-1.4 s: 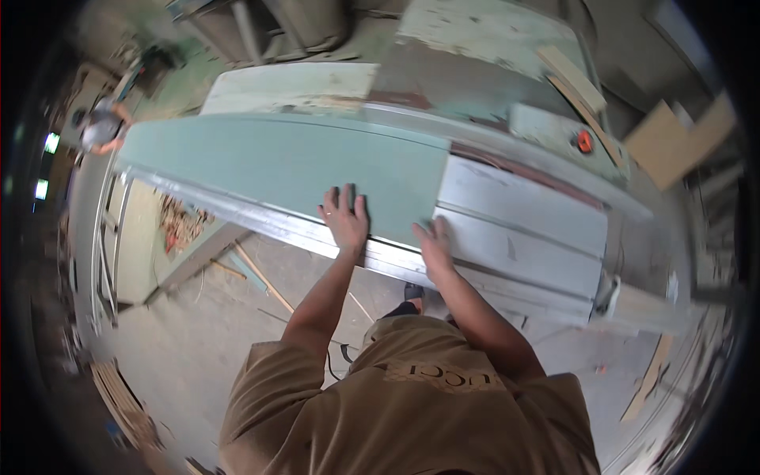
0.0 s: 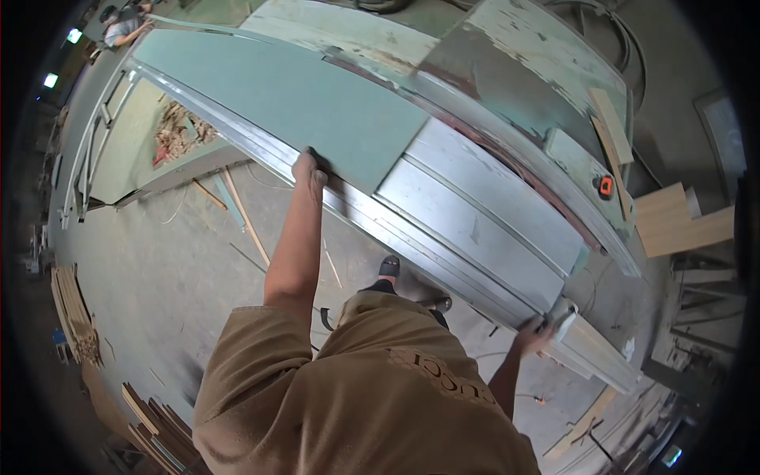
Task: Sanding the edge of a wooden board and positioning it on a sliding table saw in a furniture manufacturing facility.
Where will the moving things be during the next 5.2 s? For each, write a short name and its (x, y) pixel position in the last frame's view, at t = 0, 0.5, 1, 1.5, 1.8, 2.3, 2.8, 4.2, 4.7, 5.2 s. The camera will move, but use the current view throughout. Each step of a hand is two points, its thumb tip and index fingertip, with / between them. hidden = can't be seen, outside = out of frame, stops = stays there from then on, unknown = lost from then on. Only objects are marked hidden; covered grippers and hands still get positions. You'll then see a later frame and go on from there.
long green board: (285, 104) (266, 111) (320, 110) (344, 148) (333, 139) (349, 137) (411, 174) (580, 318) (607, 342) (602, 341)
aluminium sliding saw table: (439, 204) (430, 214) (344, 141) (388, 187) (357, 171) (356, 162) (404, 184) (505, 269) (523, 263) (523, 263)
left hand: (309, 141)/(317, 143) (305, 196)/(311, 196) (349, 195)/(337, 204) (300, 147)/(294, 160) (300, 158)/(284, 169) (329, 173)/(312, 183) (406, 222)/(378, 232) (587, 362)/(567, 366) (599, 385)/(588, 384) (547, 343)/(531, 337)
right hand: (540, 316)/(555, 318) (547, 316)/(558, 327) (549, 320)/(560, 331) (547, 319)/(557, 330) (547, 325)/(557, 334) (564, 337)/(573, 344) (590, 353)/(596, 358) (639, 392)/(642, 396) (640, 381)/(649, 378) (606, 386)/(617, 372)

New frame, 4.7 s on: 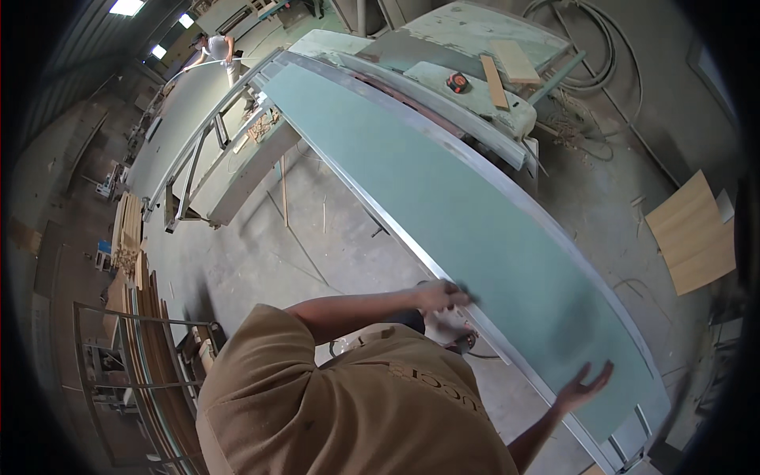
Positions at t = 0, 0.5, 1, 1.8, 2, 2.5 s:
long green board: (469, 226) (447, 210) (436, 212) (484, 254) (492, 268) (528, 280)
left hand: (467, 300)/(460, 305) (370, 190)/(356, 181) (358, 169)/(334, 163) (407, 199)/(378, 187) (421, 215)/(393, 205) (472, 233)/(444, 219)
right hand: (591, 367)/(609, 364) (490, 317)/(509, 297) (496, 330)/(519, 314) (530, 387)/(552, 369) (540, 403)/(562, 386) (566, 419)/(588, 401)

